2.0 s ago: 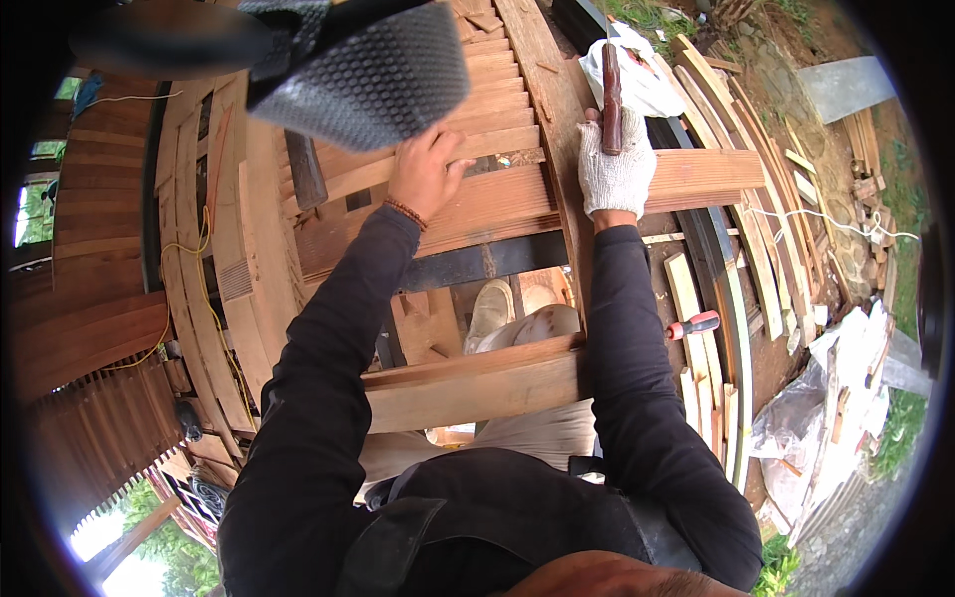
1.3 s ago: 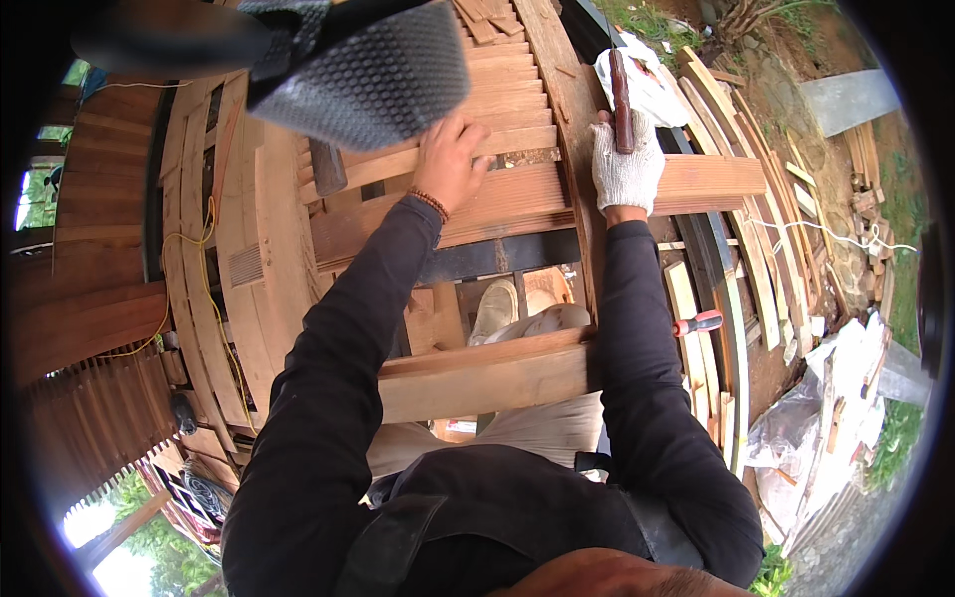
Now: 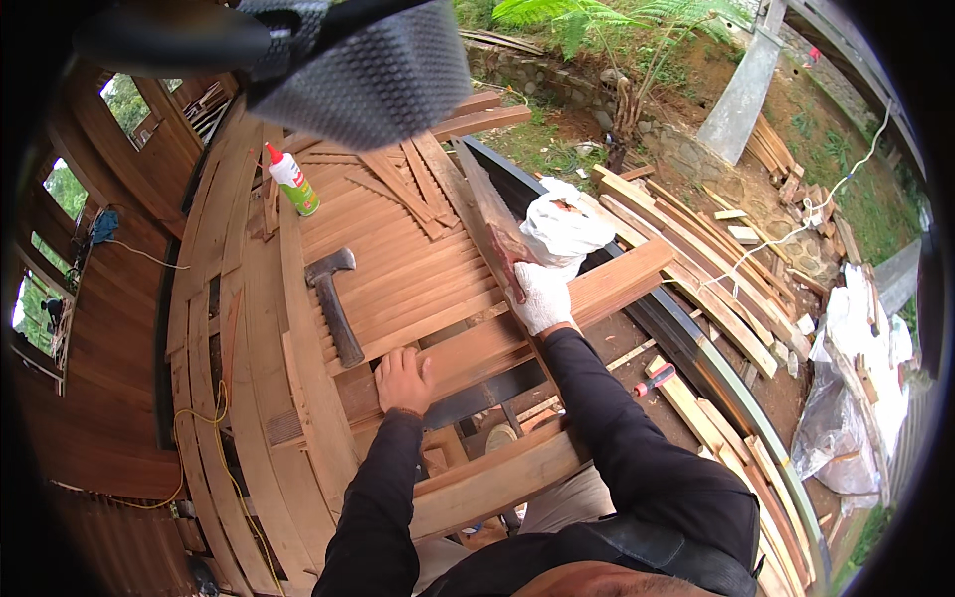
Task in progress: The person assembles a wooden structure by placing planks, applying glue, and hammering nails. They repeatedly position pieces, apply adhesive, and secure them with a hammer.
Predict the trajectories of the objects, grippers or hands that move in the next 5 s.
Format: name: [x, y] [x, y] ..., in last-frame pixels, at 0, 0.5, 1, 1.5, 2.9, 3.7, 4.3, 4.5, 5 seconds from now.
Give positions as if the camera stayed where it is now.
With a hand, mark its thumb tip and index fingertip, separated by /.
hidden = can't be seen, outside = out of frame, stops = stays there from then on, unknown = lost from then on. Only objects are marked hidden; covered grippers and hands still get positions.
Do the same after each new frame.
hand saw with reddish-brown handle: [492, 216] [441, 240] [388, 248] [405, 260] stops
white and green glue bottle with red nozzle: [293, 181] [293, 181] hidden hidden [463, 505] [520, 507] [438, 381] [442, 386] [407, 347]
left hand: [426, 360]/[414, 352] [426, 359]/[414, 354] [429, 365]/[417, 356] [387, 314]/[384, 304] [364, 457]/[379, 454] [468, 494]/[478, 496] [369, 431]/[362, 415] [340, 443]/[318, 425] [343, 445]/[310, 427]
right hand: [511, 284]/[519, 278] [483, 304]/[477, 290] [431, 301]/[421, 281] [489, 257]/[501, 226] [491, 527]/[467, 460] [568, 473]/[561, 435] [451, 358]/[459, 326] [453, 353]/[453, 342] [403, 334]/[420, 316]

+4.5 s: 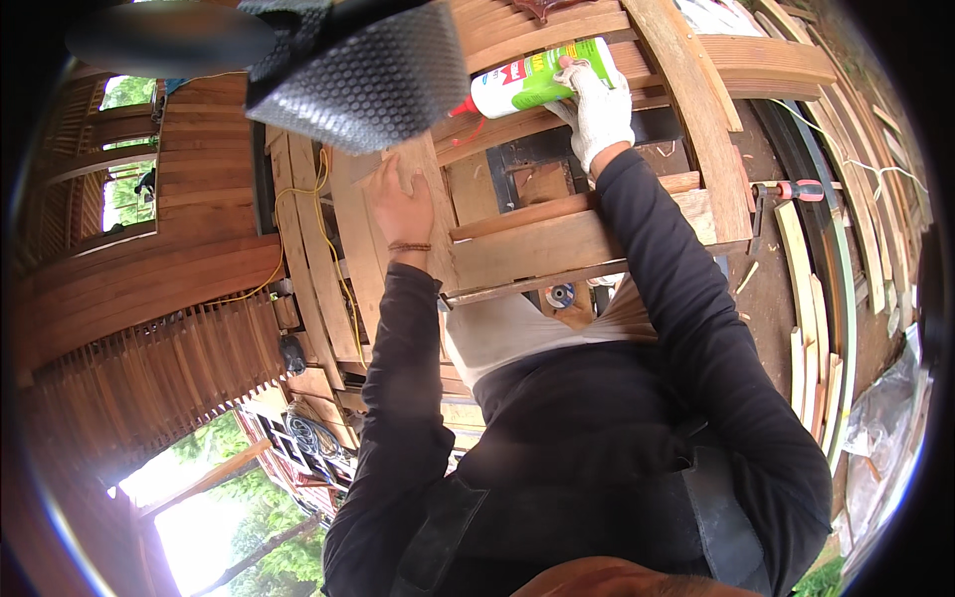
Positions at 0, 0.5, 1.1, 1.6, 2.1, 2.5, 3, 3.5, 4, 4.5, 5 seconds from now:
white and green glue bottle with red nozzle: [540, 79] [501, 53] [496, 49] [495, 45] [503, 49] [506, 44] [511, 46] [520, 42] [571, 129] [519, 357] [503, 410]
right hand: [565, 65]/[566, 56] [506, 47]/[530, 33] [494, 51]/[521, 20] [486, 54]/[514, 29] [488, 55]/[508, 44] [492, 52]/[507, 44] [479, 58]/[505, 43] [499, 50]/[517, 41] [636, 112]/[609, 102] [624, 297]/[627, 242] [543, 405]/[513, 393]

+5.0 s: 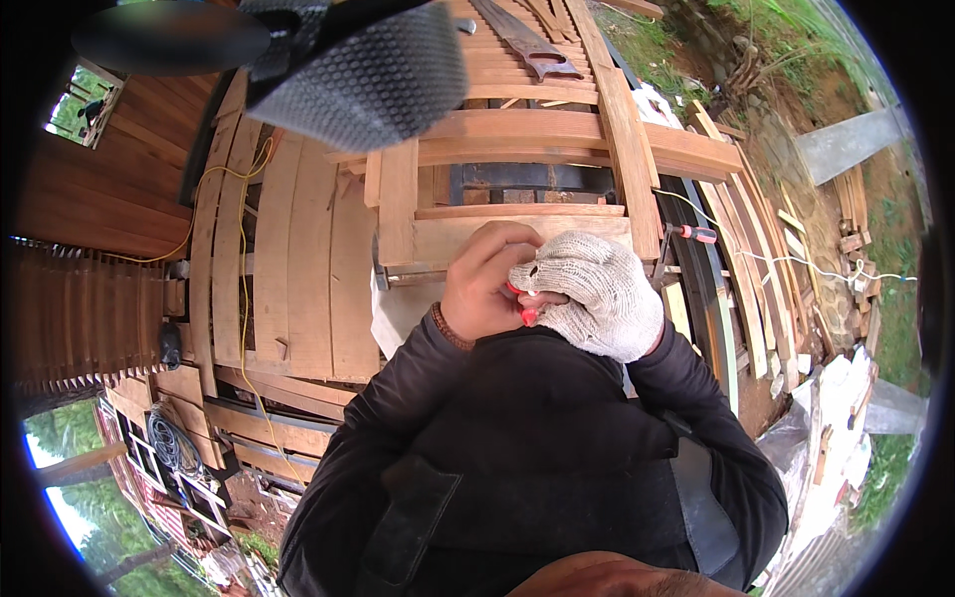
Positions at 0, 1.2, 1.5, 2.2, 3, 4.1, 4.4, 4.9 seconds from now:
white and green glue bottle with red nozzle: [522, 290] [529, 268] [538, 259] [539, 259] [501, 238] [495, 241] [479, 259] [470, 235]
left hand: [550, 279]/[539, 249] [537, 267]/[538, 245] [549, 260]/[543, 238] [544, 269]/[547, 239] [488, 237]/[489, 218] [488, 249]/[486, 227] [499, 271]/[482, 239] [506, 270]/[466, 217]
right hand: [533, 316]/[524, 284] [558, 282]/[554, 251] [561, 286]/[561, 251] [587, 241]/[573, 238] [684, 271]/[683, 265] [621, 334]/[628, 328] [616, 342]/[630, 339] [620, 345]/[634, 344]

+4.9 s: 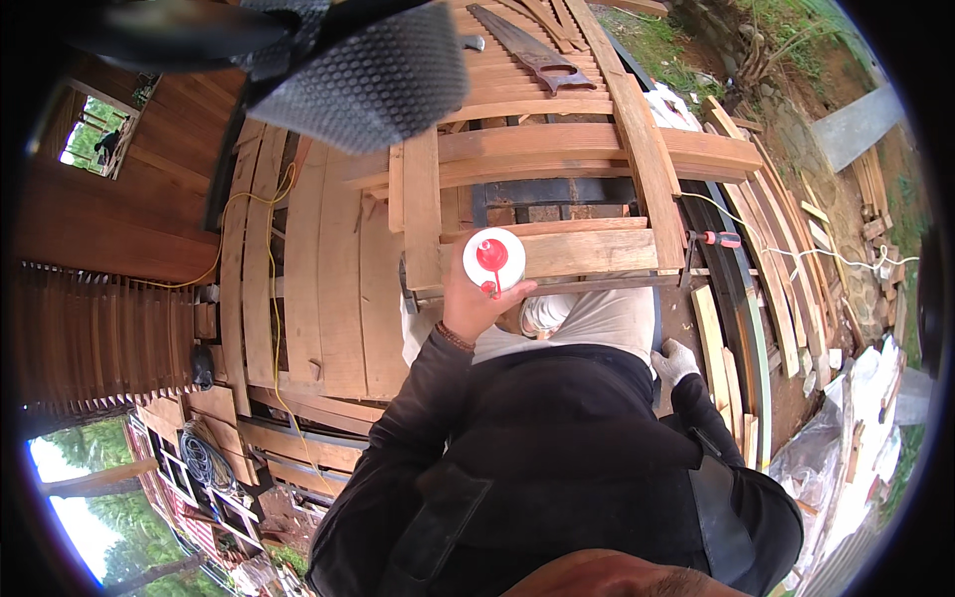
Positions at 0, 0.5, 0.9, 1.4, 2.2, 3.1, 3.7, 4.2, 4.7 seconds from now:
white and green glue bottle with red nozzle: [494, 260] [404, 209] [362, 155] [340, 147] [346, 141] stops
thin wooden slat: hidden [523, 2] [523, 2] [523, 2] [543, 2] [563, 108] [554, 110] [551, 104] [546, 101]
left hand: [533, 290]/[491, 239] [443, 216]/[422, 197] [365, 136]/[332, 130] [365, 170]/[334, 167] [519, 149]/[509, 136] [511, 153]/[502, 143] [516, 136]/[509, 108] stops
right hand: [651, 355]/[665, 354] [646, 260]/[659, 228] [576, 234]/[585, 207] [574, 231]/[581, 222] [569, 51]/[578, 44] [654, 147]/[648, 145] [619, 121]/[616, 126] [612, 116]/[614, 119] [616, 114]/[631, 103]

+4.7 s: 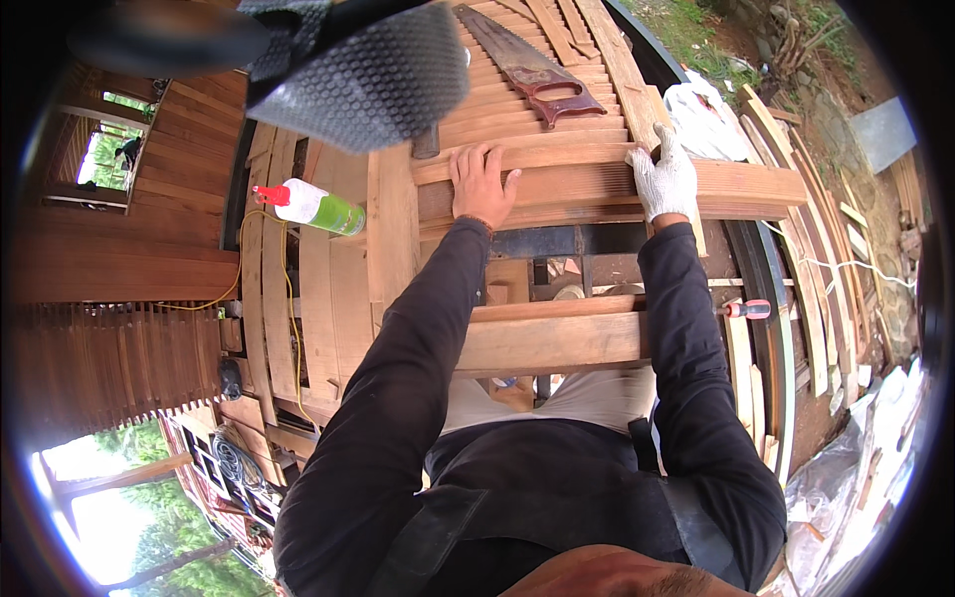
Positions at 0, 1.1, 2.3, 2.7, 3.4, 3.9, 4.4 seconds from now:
dark metal hatchet hammer: [427, 137] [507, 108] [678, 215] [676, 212] [452, 89] [443, 98] [443, 98]
thin wooden slat: [530, 155] [503, 153] [523, 153] [517, 153] [497, 157] [531, 155] [501, 163]
right hand: [631, 147]/[651, 130] [516, 142]/[515, 129] [670, 262]/[686, 214] [677, 259]/[692, 206] [451, 113]/[458, 101] [526, 123]/[542, 103] [562, 132]/[569, 134]

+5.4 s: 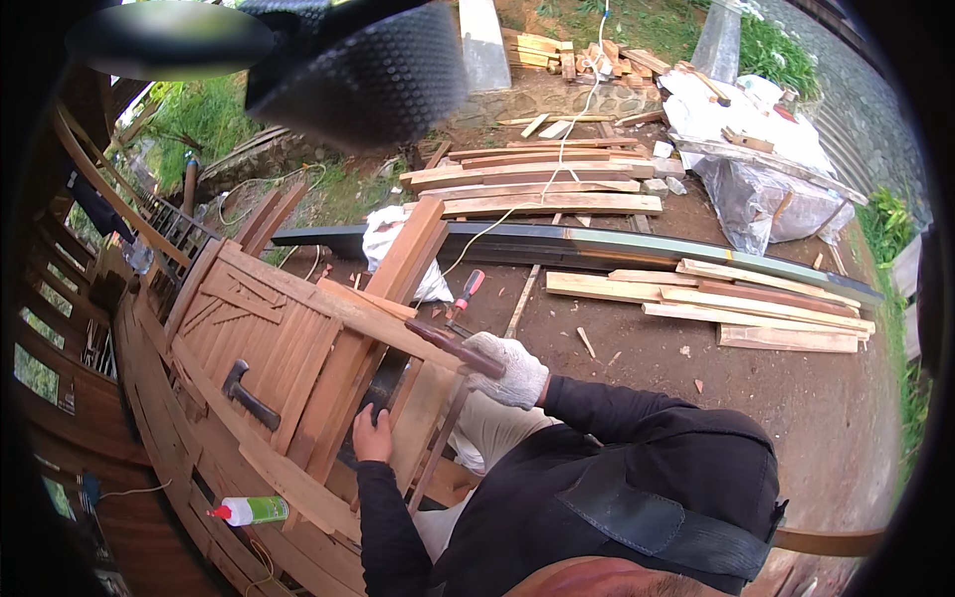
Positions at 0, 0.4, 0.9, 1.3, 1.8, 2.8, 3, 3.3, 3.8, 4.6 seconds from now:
hand saw with reddish-brown handle: [410, 325] [398, 327] [393, 332] [407, 343] [407, 340] [398, 346] [402, 350] [393, 346] [402, 347] [406, 351]
left hand: [381, 414]/[364, 405] [412, 419]/[391, 413] [409, 418]/[391, 412] [401, 412]/[391, 412] [332, 326]/[328, 334] stops
right hand: [464, 381]/[465, 351] [462, 377]/[465, 353] [464, 375]/[466, 356] [479, 386]/[475, 372] [483, 392]/[480, 379] [480, 404]/[480, 388] [487, 407]/[485, 392] [475, 400]/[477, 388] stops

